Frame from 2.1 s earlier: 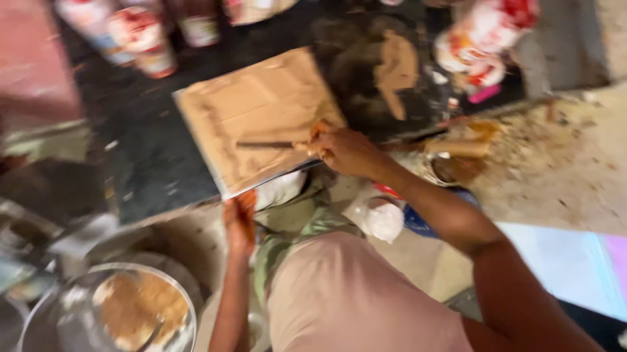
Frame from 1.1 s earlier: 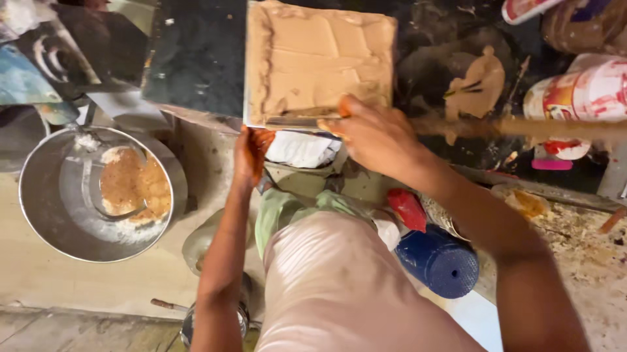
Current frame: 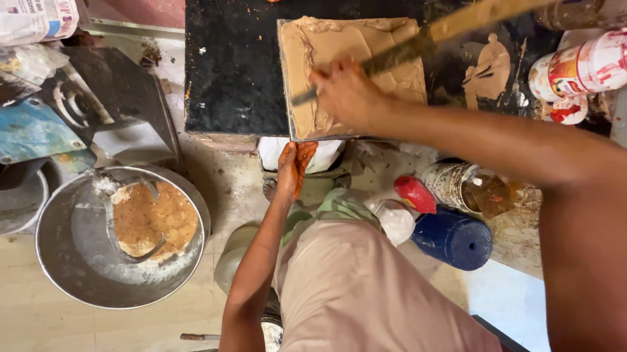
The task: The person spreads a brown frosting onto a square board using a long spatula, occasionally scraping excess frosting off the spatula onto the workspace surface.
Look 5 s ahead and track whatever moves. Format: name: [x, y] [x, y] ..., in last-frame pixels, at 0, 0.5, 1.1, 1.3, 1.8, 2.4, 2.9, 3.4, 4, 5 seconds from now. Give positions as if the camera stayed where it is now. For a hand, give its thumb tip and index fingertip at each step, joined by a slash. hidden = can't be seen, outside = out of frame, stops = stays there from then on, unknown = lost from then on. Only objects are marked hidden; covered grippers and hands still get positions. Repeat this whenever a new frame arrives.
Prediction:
square frosted cake on board: [353, 68] [348, 80] [349, 70] [336, 67] [328, 87] [349, 101] [339, 91] [349, 79] [347, 87] [347, 81]
long wooden-handled spatula: [411, 48] outside [390, 44] [390, 52] [551, 99] [541, 126] [511, 130] [419, 14] [398, 5] [475, 171]
left hand: [290, 143]/[304, 143] [289, 144]/[302, 143] [285, 150]/[297, 146] [281, 155]/[291, 147] [267, 157]/[276, 146] [349, 163]/[357, 155] [322, 152]/[337, 151] [321, 154]/[328, 157] [323, 152]/[329, 163] [312, 162]/[321, 162]
right hand: [340, 101]/[347, 98] [317, 18]/[320, 16] [339, 127]/[341, 121] [347, 133]/[346, 123] [472, 137]/[457, 135] [533, 121]/[540, 107] [490, 132]/[477, 122] [351, 78]/[353, 72] [335, 65]/[341, 61] [445, 166]/[434, 148]

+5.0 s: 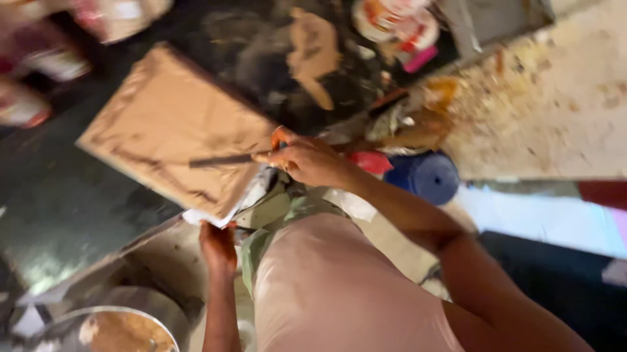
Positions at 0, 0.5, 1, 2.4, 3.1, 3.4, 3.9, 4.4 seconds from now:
square frosted cake on board: [178, 132] [171, 129] [176, 130] [163, 115] [170, 129] [170, 123] [172, 127] [178, 127]
long wooden-handled spatula: [318, 152] [390, 98] [366, 76] [163, 109] [144, 109] [219, 143] [267, 131] [350, 77]
left hand: [204, 221]/[214, 215] [213, 223]/[216, 204] [216, 229]/[223, 205] [192, 218]/[205, 209] [196, 215]/[208, 206] [195, 215]/[206, 207] [196, 220]/[209, 214] [196, 226]/[202, 217]
right hand: [289, 166]/[264, 161] [384, 99]/[379, 80] [362, 83]/[353, 72] [151, 181]/[146, 170] [144, 170]/[147, 164] [185, 206]/[188, 196] [244, 138]/[237, 137] [332, 74]/[329, 69]

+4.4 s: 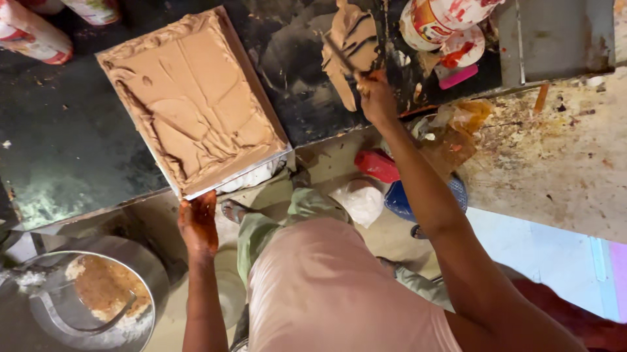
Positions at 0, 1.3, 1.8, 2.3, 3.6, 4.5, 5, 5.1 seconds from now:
square frosted cake on board: [193, 103] [203, 85] [192, 95] [203, 100] [160, 135] [154, 156] [151, 148] [157, 154]
long wooden-handled spatula: [377, 98] [226, 92] [209, 108] [253, 119] [362, 93] [98, 135] [45, 130] [23, 109]
left hand: [184, 203]/[193, 195] [198, 185]/[210, 181] [220, 184]/[231, 178] [195, 194]/[205, 193] [150, 227]/[162, 209] [127, 218]/[149, 205] [131, 211]/[149, 198] [131, 212]/[150, 198]
right hand: [360, 90]/[358, 84] [195, 174]/[200, 166] [203, 169]/[208, 165] [188, 162]/[190, 158] [357, 101]/[347, 86] [97, 218]/[96, 211] [54, 202]/[55, 193] [41, 191]/[49, 181]

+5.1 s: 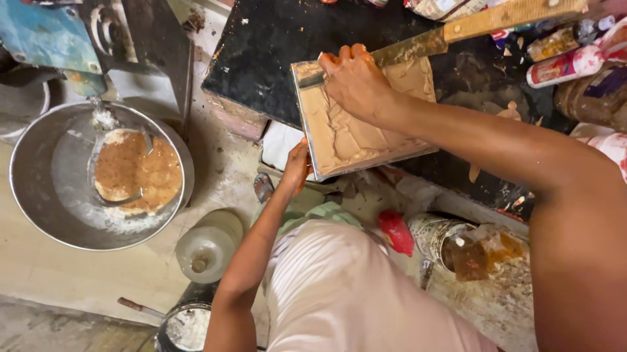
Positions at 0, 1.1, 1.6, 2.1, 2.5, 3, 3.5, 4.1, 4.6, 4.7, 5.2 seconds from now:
square frosted cake on board: [364, 119] [365, 112] [368, 115] [373, 119] [360, 107] [358, 95] [354, 89] [358, 95] [360, 94] [358, 93] [360, 100]
long wooden-handled spatula: [419, 46] [411, 36] [477, 178] [530, 206] [513, 210] [473, 123] [406, 94] [431, 130] [427, 120] [424, 125] [373, 16]
left hand: [305, 140]/[318, 141] [306, 139]/[318, 139] [309, 146]/[318, 150] [316, 156]/[328, 147] [302, 178]/[316, 170] [288, 160]/[303, 153] [291, 155]/[302, 156] [293, 154]/[306, 153] stops
right hand: [343, 92]/[349, 90] [340, 80]/[344, 75] [417, 177]/[405, 169] [521, 200]/[526, 194] [499, 196]/[490, 187] [377, 146]/[365, 143] [339, 128]/[342, 122] [354, 155]/[356, 150] [346, 143]/[348, 139] [345, 145]/[346, 140] [338, 46]/[340, 42]

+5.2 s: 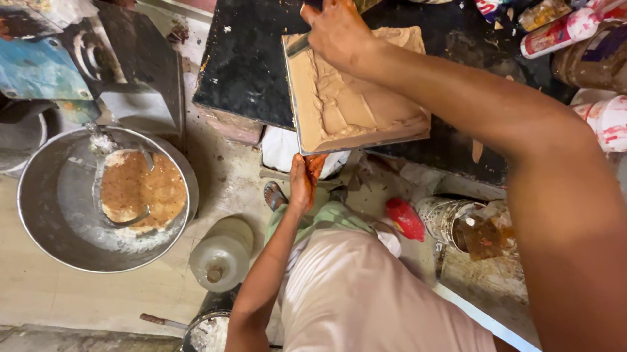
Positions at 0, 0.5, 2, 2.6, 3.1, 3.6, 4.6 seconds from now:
square frosted cake on board: [358, 93] [360, 89] [356, 111] [354, 113] [347, 110] [350, 103] [356, 85]
long wooden-handled spatula: [361, 5] [367, 38] [510, 242] [512, 227] [509, 211] [480, 188] [522, 178]
left hand: [298, 156]/[311, 155] [300, 155]/[314, 152] [288, 147]/[301, 139] [278, 145]/[296, 135] [260, 164]/[289, 149] [289, 177]/[313, 163] [292, 144]/[312, 147]
right hand: [329, 41]/[330, 37] [330, 77]/[328, 71] [512, 229]/[524, 219] [515, 207]/[523, 197] [514, 190]/[516, 184] [481, 171]/[486, 156] [517, 185]/[513, 177]

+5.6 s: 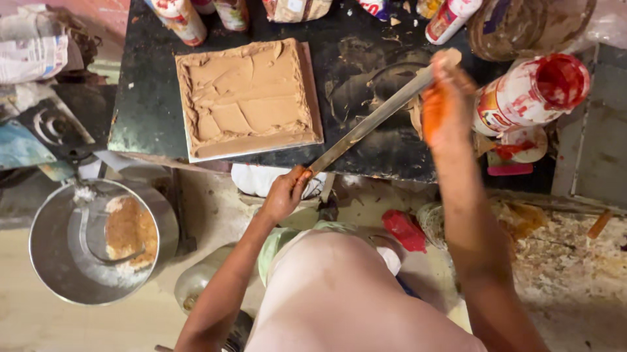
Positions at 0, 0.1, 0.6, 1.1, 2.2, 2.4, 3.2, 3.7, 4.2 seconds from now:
long wooden-handled spatula: [367, 125] [363, 130] [363, 113] [355, 114] [320, 94] [317, 107] [366, 104] [398, 126] [373, 105]
left hand: [306, 176]/[304, 179] [297, 179]/[294, 183] [314, 172]/[315, 178] [186, 146]/[183, 136] [175, 136]/[174, 129] [175, 135]/[174, 128] [334, 159]/[335, 168] [324, 180]/[324, 183] [334, 171]/[336, 181]
right hand: [447, 70]/[449, 62] [512, 51]/[512, 46] [379, 134]/[384, 119] [358, 136]/[360, 109] [330, 113]/[319, 88] [327, 127]/[315, 108] [366, 109]/[365, 99] [492, 85]/[493, 74] [390, 147]/[399, 132]

